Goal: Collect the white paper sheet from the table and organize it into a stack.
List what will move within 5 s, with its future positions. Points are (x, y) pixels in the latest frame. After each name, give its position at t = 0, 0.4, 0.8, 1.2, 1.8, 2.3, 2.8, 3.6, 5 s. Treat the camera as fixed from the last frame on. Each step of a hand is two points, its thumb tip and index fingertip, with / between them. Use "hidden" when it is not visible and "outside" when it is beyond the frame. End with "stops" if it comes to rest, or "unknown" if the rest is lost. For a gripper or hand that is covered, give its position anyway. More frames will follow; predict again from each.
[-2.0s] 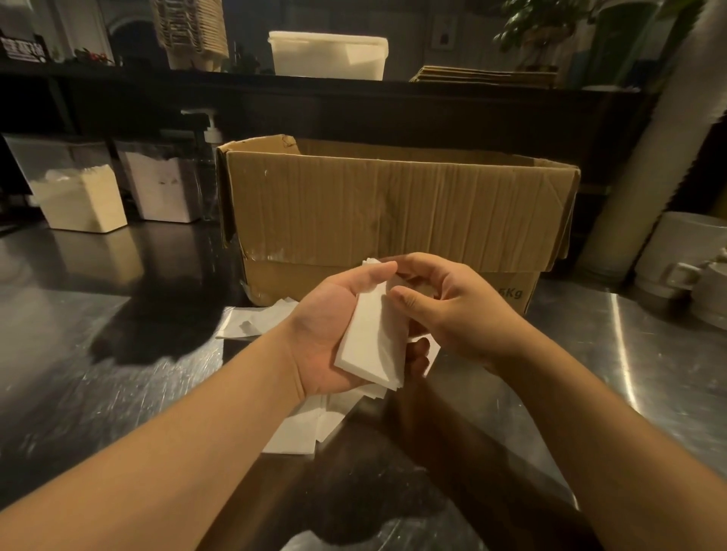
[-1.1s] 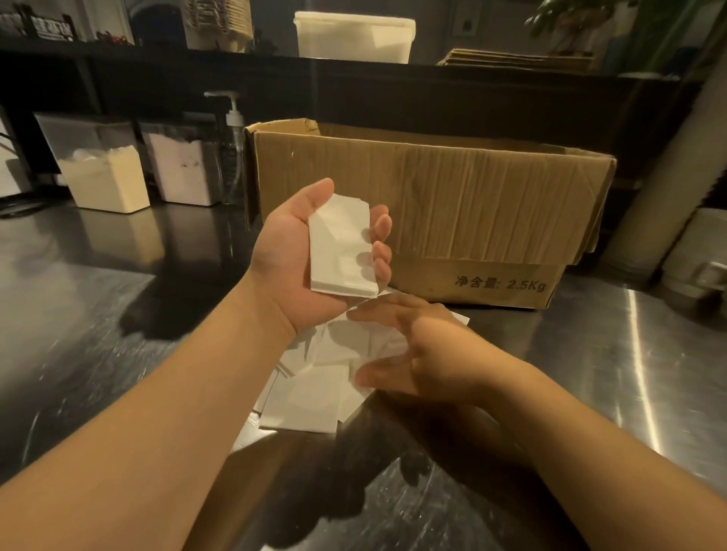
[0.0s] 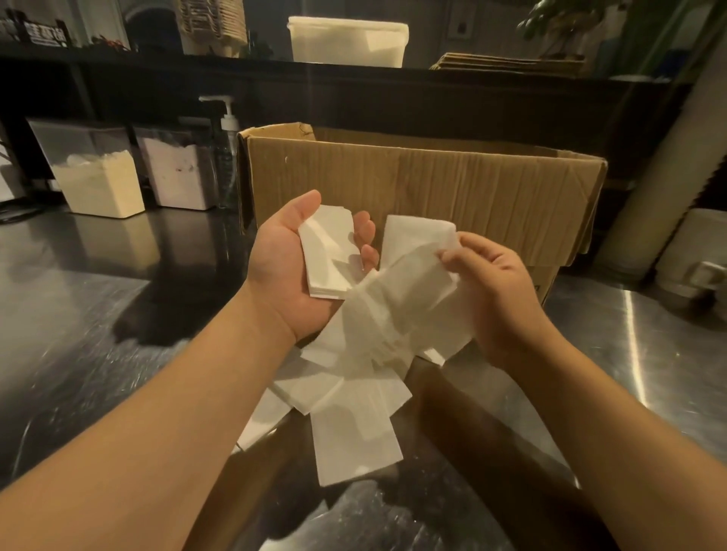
stack of white paper sheets: (332, 253) (331, 255) (335, 259) (337, 260) (347, 266) (363, 296) (354, 269) (340, 258) (337, 260)
white paper sheet: hidden hidden hidden (405, 360) (413, 280) (388, 292) hidden hidden hidden
white paper sheet: hidden hidden hidden hidden (370, 419) (370, 419) (370, 419) (372, 419) (446, 371)
left hand: (326, 195)/(361, 212) (325, 200)/(364, 217) (334, 205)/(370, 223) (335, 208)/(370, 225) (347, 211)/(383, 232) (383, 220)/(441, 256) (364, 214)/(394, 237) (341, 206)/(373, 223) (335, 208)/(369, 226)
right hand: (438, 257)/(427, 272) (416, 308)/(426, 299) (383, 355)/(371, 326) (383, 352)/(372, 347) (422, 254)/(413, 256) (408, 261)/(402, 269) (421, 264)/(418, 264) (344, 375)/(331, 366) (427, 359)/(405, 336)

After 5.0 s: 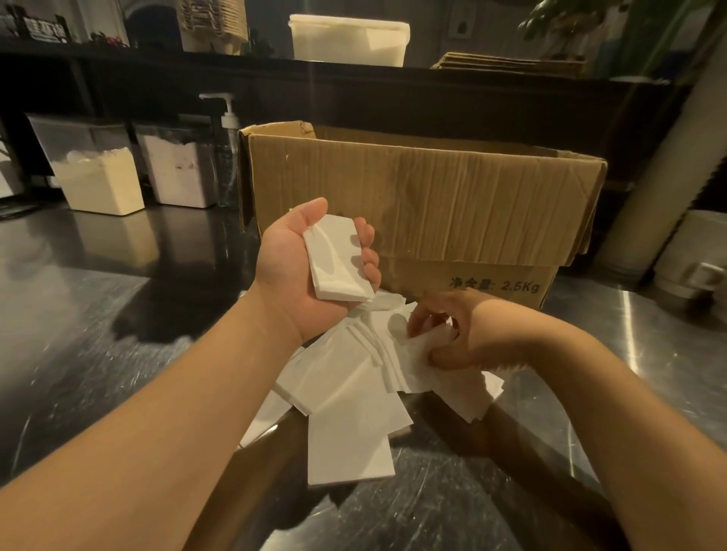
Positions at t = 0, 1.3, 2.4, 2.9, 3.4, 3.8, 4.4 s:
stack of white paper sheets: (337, 258) (363, 290) (366, 302) stops
white paper sheet: (445, 369) (396, 301) hidden hidden hidden hidden hidden
left hand: (335, 206)/(369, 224) (395, 246)/(433, 273) (382, 238)/(419, 266) (380, 238)/(414, 266) (379, 240)/(414, 269) (376, 238)/(406, 269) (373, 238)/(403, 269)
right hand: (426, 357)/(404, 334) (417, 276)/(413, 279) (367, 316)/(365, 295) (374, 347)/(362, 294) (368, 339)/(360, 304) (381, 306)/(366, 298) (386, 306)/(372, 304)

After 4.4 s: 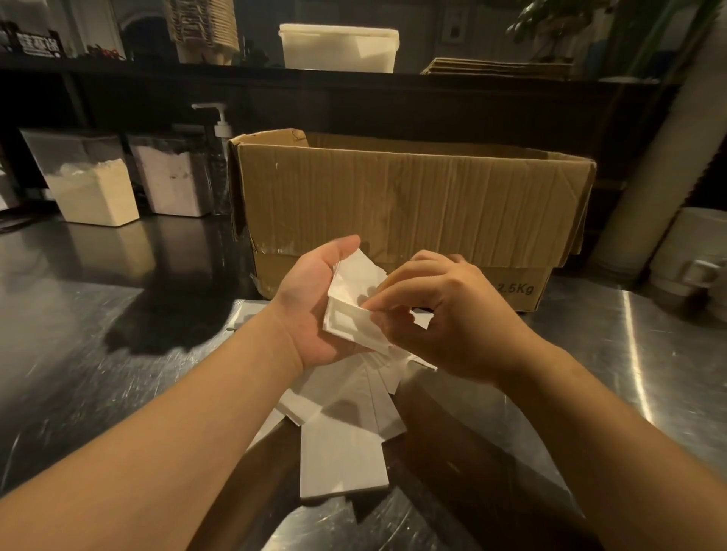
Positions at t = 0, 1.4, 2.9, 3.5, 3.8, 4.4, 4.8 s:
stack of white paper sheets: (354, 307) (341, 293) (361, 305) (371, 311) (357, 294) (339, 272) (337, 269)
white paper sheet: hidden (386, 340) (385, 298) (378, 309) hidden hidden hidden
left hand: (364, 244)/(395, 275) (354, 242)/(377, 265) (383, 245)/(425, 274) (396, 241)/(434, 271) (375, 235)/(401, 265) (343, 212)/(381, 236) (340, 211)/(377, 235)
right hand: (377, 313)/(364, 311) (363, 357)/(369, 326) (413, 281)/(402, 284) (401, 279)/(394, 258) (424, 267)/(419, 255) (349, 404)/(349, 349) (347, 375)/(362, 351)

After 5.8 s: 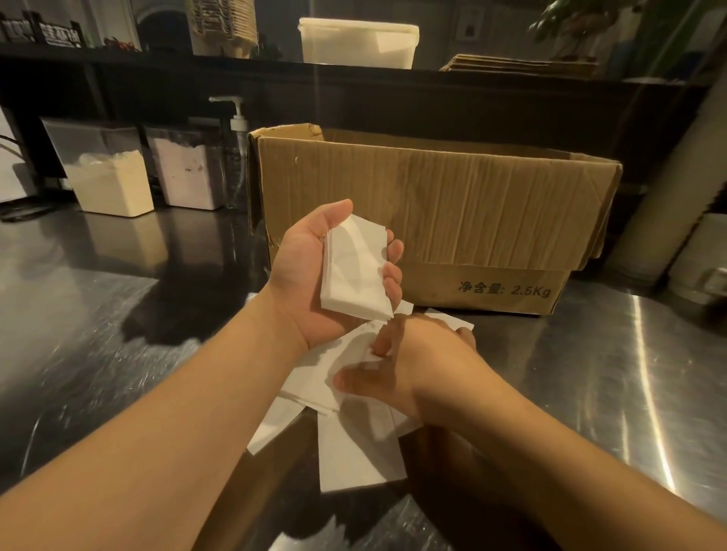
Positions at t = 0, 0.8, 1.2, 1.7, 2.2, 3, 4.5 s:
stack of white paper sheets: (356, 268) (354, 270) (352, 265) (356, 271) (377, 289) (367, 282) (359, 274)
white paper sheet: hidden (366, 387) (440, 331) (419, 293) (400, 271) hidden hidden
white paper sheet: hidden hidden (448, 360) (461, 378) (466, 383) (463, 374) (419, 316)
left hand: (361, 210)/(395, 234) (362, 209)/(396, 235) (354, 205)/(391, 230) (362, 213)/(392, 239) (381, 230)/(425, 244) (377, 223)/(402, 247) (363, 217)/(395, 238)
right hand: (325, 365)/(365, 354) (343, 346)/(360, 362) (424, 297)/(414, 285) (421, 282)/(426, 286) (416, 273)/(411, 277) (433, 347)/(437, 322) (424, 309)/(421, 307)

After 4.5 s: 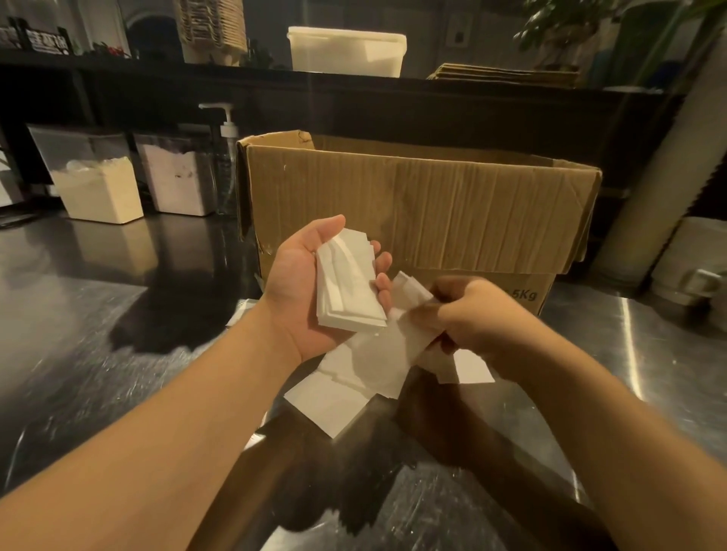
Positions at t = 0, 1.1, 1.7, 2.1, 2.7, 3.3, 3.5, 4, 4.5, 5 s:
stack of white paper sheets: (348, 281) (361, 294) (354, 289) (343, 271) (346, 275) (345, 275) (346, 275) (345, 278) stops
white paper sheet: (466, 364) (453, 356) (449, 314) (376, 340) (366, 370) (366, 372) (369, 370) hidden hidden hidden
left hand: (351, 224)/(384, 245) (374, 237)/(398, 262) (362, 231)/(389, 252) (341, 212)/(375, 231) (346, 217)/(381, 237) (344, 216)/(377, 237) (344, 217)/(378, 238) (346, 220)/(378, 240) (347, 223)/(379, 243) (350, 226)/(381, 247)
right hand: (413, 314)/(410, 312) (404, 320)/(428, 322) (452, 288)/(455, 287) (401, 320)/(393, 325) (368, 350)/(385, 332) (383, 342)/(387, 330) (383, 333)/(401, 327) (382, 347)/(403, 343) (393, 349)/(397, 353) (409, 332)/(408, 314)

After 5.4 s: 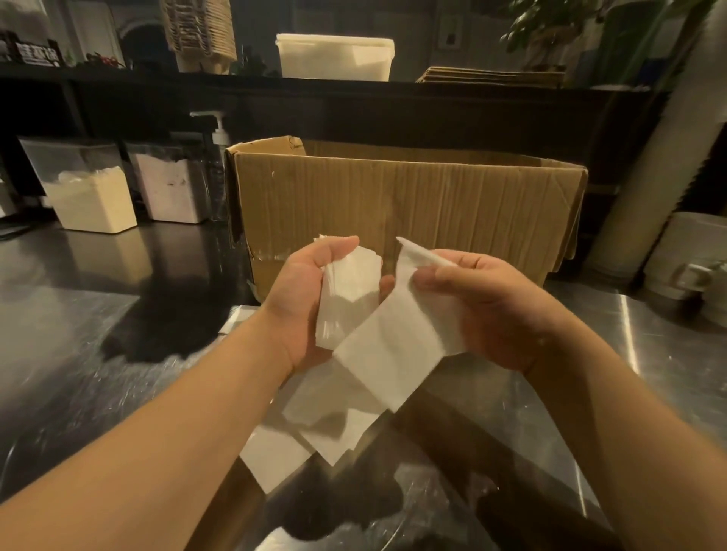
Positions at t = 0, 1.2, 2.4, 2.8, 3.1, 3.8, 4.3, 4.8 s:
stack of white paper sheets: (346, 295) (363, 324) (342, 284) (345, 291) (355, 308) (388, 336) (488, 333) (483, 355)
white paper sheet: (400, 332) (391, 310) hidden hidden hidden hidden hidden hidden
white paper sheet: hidden hidden (394, 325) (416, 285) (407, 326) hidden hidden hidden
left hand: (361, 245)/(387, 264) (384, 255)/(425, 285) (343, 233)/(377, 251) (351, 241)/(377, 253) (375, 262)/(406, 280) (403, 256)/(444, 303) (499, 370)/(462, 287) (482, 368)/(466, 287)
right hand: (416, 283)/(400, 290) (401, 276)/(400, 272) (399, 316)/(387, 317) (427, 260)/(416, 264) (414, 274)/(405, 279) (413, 331)/(399, 295) (492, 371)/(494, 302) (502, 362)/(504, 277)

